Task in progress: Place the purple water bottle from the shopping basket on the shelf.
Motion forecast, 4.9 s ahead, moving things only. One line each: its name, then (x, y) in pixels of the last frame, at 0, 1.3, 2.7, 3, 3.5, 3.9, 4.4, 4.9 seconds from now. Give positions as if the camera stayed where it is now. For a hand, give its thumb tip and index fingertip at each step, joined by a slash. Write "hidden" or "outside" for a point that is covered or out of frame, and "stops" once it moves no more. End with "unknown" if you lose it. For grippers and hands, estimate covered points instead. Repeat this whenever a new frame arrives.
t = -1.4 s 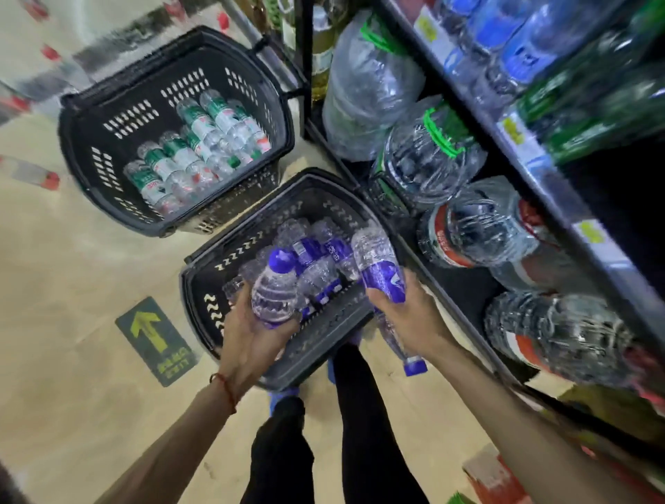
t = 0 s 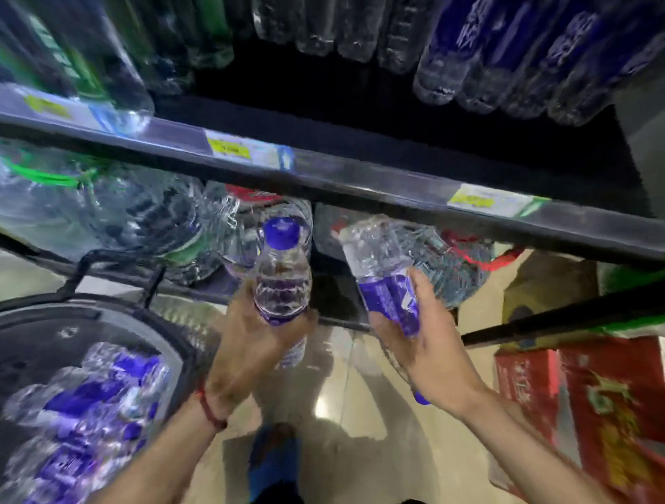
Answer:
purple-label water bottle: (283, 296) (432, 290) (485, 44) (478, 38) (490, 39) stops
purple-label water bottle: (391, 301) (600, 334) (646, 244) (633, 245) (616, 296) (643, 286) (639, 249) outside
left hand: (309, 318)/(295, 290) (479, 328)/(464, 255) (534, 45)/(476, 16) (522, 49)/(466, 3) (565, 312)/outside (608, 342)/(564, 272) (605, 310)/(591, 258) (519, 211)/(491, 151)
right hand: (375, 313)/(384, 277) (555, 337)/(591, 298) (598, 253)/(630, 210) (592, 258)/(621, 202) (576, 324)/(616, 236) (603, 308)/outside (620, 271)/(596, 240) (645, 113)/outside

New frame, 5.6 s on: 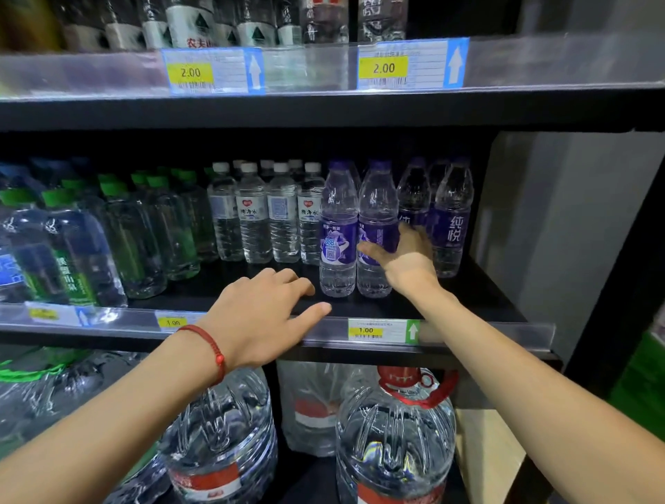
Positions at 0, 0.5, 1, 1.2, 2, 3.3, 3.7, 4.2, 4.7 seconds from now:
left hand: (329, 303)/(314, 291) (318, 313)/(305, 292) outside/(154, 485) outside outside outside outside outside outside
right hand: (356, 241)/(390, 229) (366, 286)/(378, 263) (253, 495)/(271, 447) outside outside outside outside outside outside

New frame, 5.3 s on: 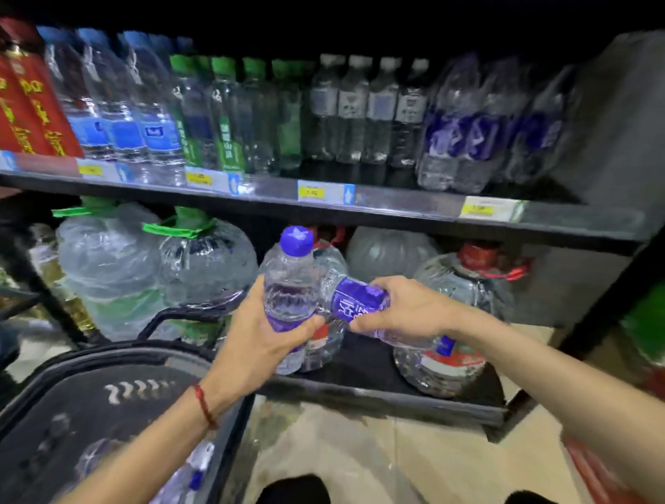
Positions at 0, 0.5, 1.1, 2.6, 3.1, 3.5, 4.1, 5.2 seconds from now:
purple-label water bottle: (291, 303) (482, 258) (644, 137) (526, 128) (512, 127) (505, 127) (513, 125) (509, 135)
purple-label water bottle: (372, 307) (561, 311) (625, 308) (631, 291) outside outside outside outside
left hand: (325, 321)/(298, 282) (518, 282)/(504, 244) outside (548, 146)/(524, 107) (546, 140)/(516, 108) (542, 142)/(516, 101) (562, 136)/(543, 112) outside/(620, 165)
right hand: (346, 324)/(367, 311) (538, 333)/(541, 313) (595, 327)/(600, 309) (602, 316)/(600, 289) (663, 292)/outside outside outside outside/(660, 141)

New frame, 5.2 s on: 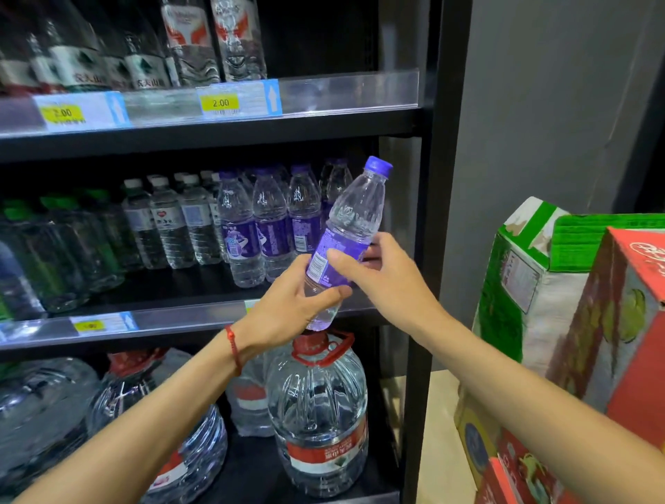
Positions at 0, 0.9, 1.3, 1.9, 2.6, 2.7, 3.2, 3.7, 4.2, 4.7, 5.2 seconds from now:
purple-label water bottle: (343, 247) (349, 224) (340, 221) stops
left hand: (352, 287)/(335, 262) (308, 292)/(289, 290) (303, 286)/(285, 293) (298, 291)/(287, 282) (219, 356)/(202, 345) (189, 392)/(168, 382) outside outside outside outside outside
right hand: (327, 256)/(347, 242) (331, 240)/(350, 227) (320, 235)/(342, 215) (338, 249)/(348, 228) (251, 369)/(252, 328) (227, 415)/(231, 371) outside outside outside outside outside

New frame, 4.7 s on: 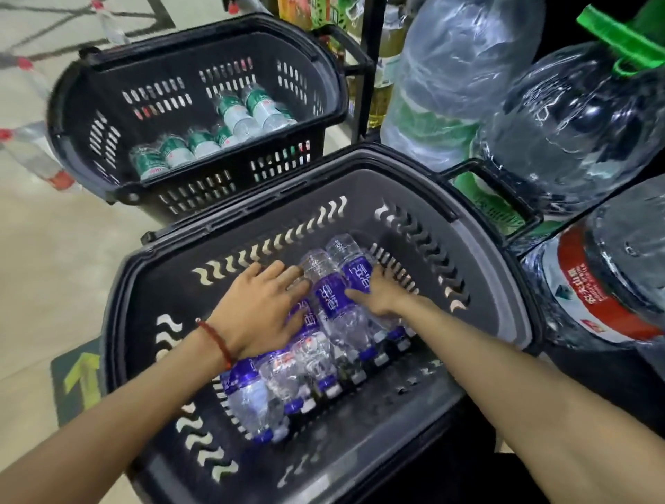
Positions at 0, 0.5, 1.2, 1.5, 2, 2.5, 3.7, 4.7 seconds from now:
purple-label water bottle: (336, 303) (336, 303) (362, 297) (397, 271) outside outside hidden hidden
purple-label water bottle: (364, 283) (388, 279) (468, 264) (542, 249) outside hidden hidden hidden
left hand: (305, 312)/(299, 289) (315, 320)/(341, 280) (363, 319)/(362, 276) (420, 302)/(403, 257) outside unknown
right hand: (339, 288)/(373, 270) (369, 278)/(385, 290) (441, 276)/(471, 272) (510, 259)/(543, 253) outside unknown

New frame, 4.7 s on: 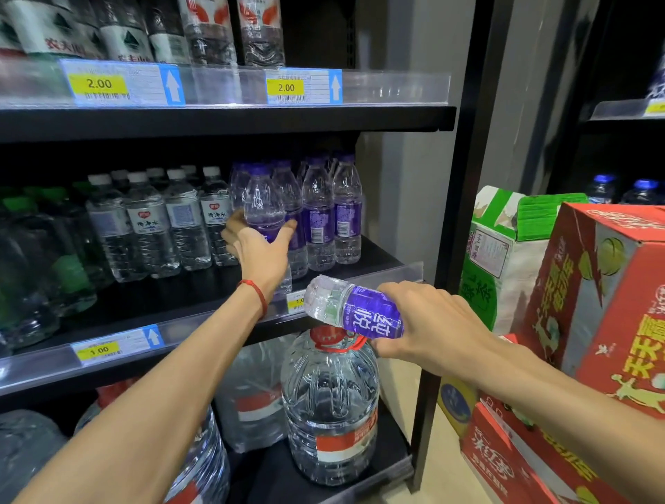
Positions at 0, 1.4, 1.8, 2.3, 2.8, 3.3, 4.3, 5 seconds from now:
purple-label water bottle: (376, 314) (333, 288) (322, 213) (305, 230) (300, 227) (301, 228) hidden hidden
left hand: (293, 212)/(249, 227) (337, 343)/(327, 305) (273, 319)/(275, 285) (269, 332)/(254, 313) (274, 312)/(260, 301) (250, 324)/(238, 308) unknown
right hand: (362, 343)/(384, 308) (313, 300)/(325, 281) (302, 242)/(322, 207) (285, 241)/(312, 221) (279, 239)/(313, 223) (300, 293)/(304, 276) outside unknown

